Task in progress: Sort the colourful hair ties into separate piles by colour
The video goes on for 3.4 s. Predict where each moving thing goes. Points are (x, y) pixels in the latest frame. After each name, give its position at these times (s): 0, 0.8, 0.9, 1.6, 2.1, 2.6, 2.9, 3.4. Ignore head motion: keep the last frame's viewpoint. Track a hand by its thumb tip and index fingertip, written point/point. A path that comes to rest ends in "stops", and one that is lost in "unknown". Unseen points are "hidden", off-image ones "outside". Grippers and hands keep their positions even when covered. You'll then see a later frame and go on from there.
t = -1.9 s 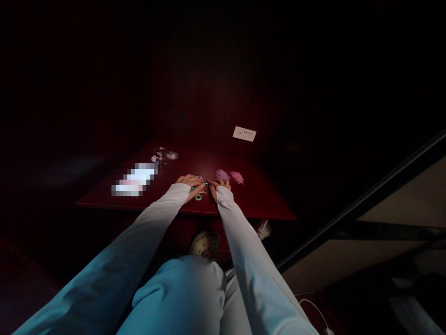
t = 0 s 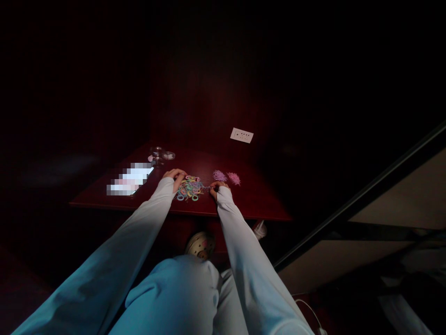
blue hair tie: (208, 188) (215, 183) (214, 180) (205, 172) (201, 173) hidden hidden hidden
left hand: (181, 172)/(186, 177) (183, 172)/(187, 177) (185, 175)/(188, 179) (187, 186)/(189, 183) (194, 192)/(189, 180) (193, 196)/(188, 182) stops
right hand: (211, 189)/(210, 187) (217, 181)/(216, 184) (217, 180)/(216, 182) (208, 168)/(209, 173) (205, 190)/(206, 189) (208, 188)/(206, 188) (209, 185)/(207, 184) (206, 181)/(205, 178)

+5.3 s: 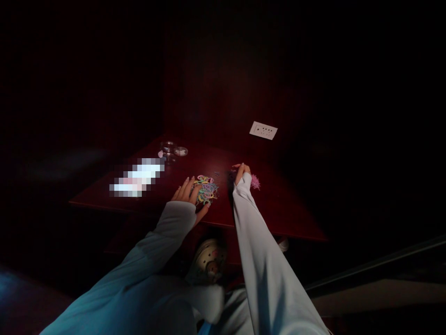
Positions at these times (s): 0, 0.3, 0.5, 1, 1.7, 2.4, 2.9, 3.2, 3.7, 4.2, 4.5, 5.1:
blue hair tie: hidden hidden hidden hidden hidden (217, 188) (218, 187) (220, 187) (218, 174) stops
right hand: (243, 163)/(233, 168) (258, 167)/(247, 168) (262, 170)/(252, 173) (253, 184)/(249, 185) (250, 184)/(244, 183) (219, 189)/(217, 186) (219, 187)/(217, 188) (221, 185)/(219, 186) (219, 173)/(219, 173) (219, 182)/(216, 180) (215, 185)/(214, 184) (223, 179)/(221, 178)

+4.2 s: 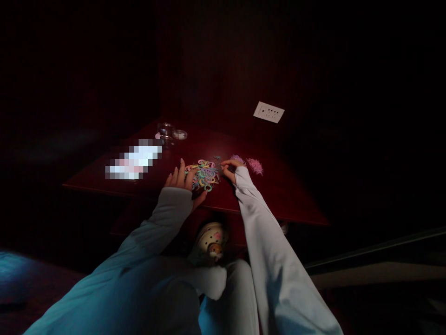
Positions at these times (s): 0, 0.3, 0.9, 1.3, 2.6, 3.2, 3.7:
blue hair tie: hidden (218, 170) (224, 166) (219, 159) hidden hidden hidden
blue hair tie: hidden hidden hidden hidden (218, 174) (225, 165) (219, 158)
right hand: (221, 167)/(218, 165) (218, 171)/(216, 169) (225, 165)/(223, 164) (221, 158)/(221, 157) (220, 173)/(219, 172) (225, 164)/(222, 164) (221, 153)/(219, 155)

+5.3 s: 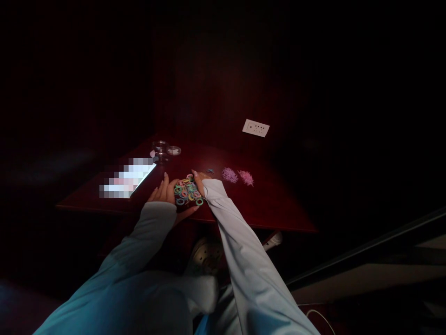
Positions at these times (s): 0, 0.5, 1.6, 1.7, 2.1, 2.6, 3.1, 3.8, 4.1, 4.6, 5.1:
blue hair tie: hidden hidden (204, 183) (204, 182) (208, 177) (211, 171) hidden hidden hidden hidden hidden
blue hair tie: hidden hidden hidden hidden hidden hidden hidden (204, 183) (209, 177) (212, 172) hidden
right hand: (192, 172)/(185, 175) (212, 163)/(201, 168) (200, 181)/(205, 184) (200, 180)/(205, 184) (206, 175)/(209, 179) (211, 166)/(214, 170) (211, 172)/(211, 174) (202, 182)/(204, 183) (207, 176)/(208, 178) (210, 170)/(214, 174) (207, 175)/(208, 175)

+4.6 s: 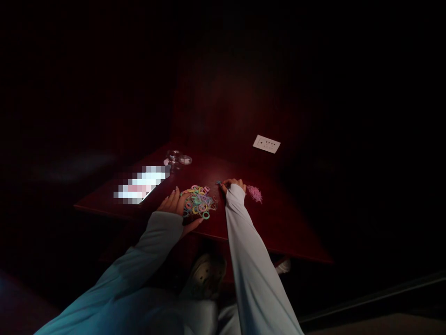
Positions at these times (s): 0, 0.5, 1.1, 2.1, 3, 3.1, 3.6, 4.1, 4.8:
right hand: (218, 182)/(222, 186) (215, 187)/(216, 187) (204, 193)/(207, 194) (206, 196)/(206, 193) (209, 198)/(206, 193) (209, 198)/(206, 193) (208, 195)/(209, 196) (209, 193)/(210, 195) (207, 197)/(206, 192)

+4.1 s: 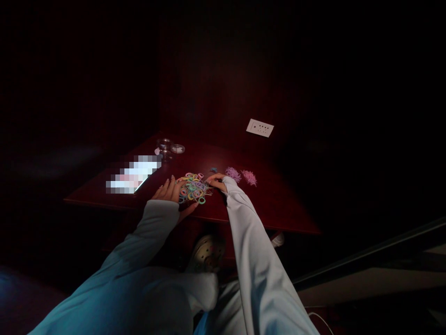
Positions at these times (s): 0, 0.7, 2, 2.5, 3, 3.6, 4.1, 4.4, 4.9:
blue hair tie: hidden hidden (202, 185) (205, 182) (205, 182) (214, 171) (211, 175) (221, 170) (220, 170)
right hand: (205, 180)/(206, 181) (203, 183)/(201, 179) (200, 187)/(202, 185) (201, 182)/(203, 182) (202, 181)/(205, 182) (213, 167)/(216, 174) (206, 174)/(210, 179) (221, 167)/(221, 171) (223, 161)/(222, 167)

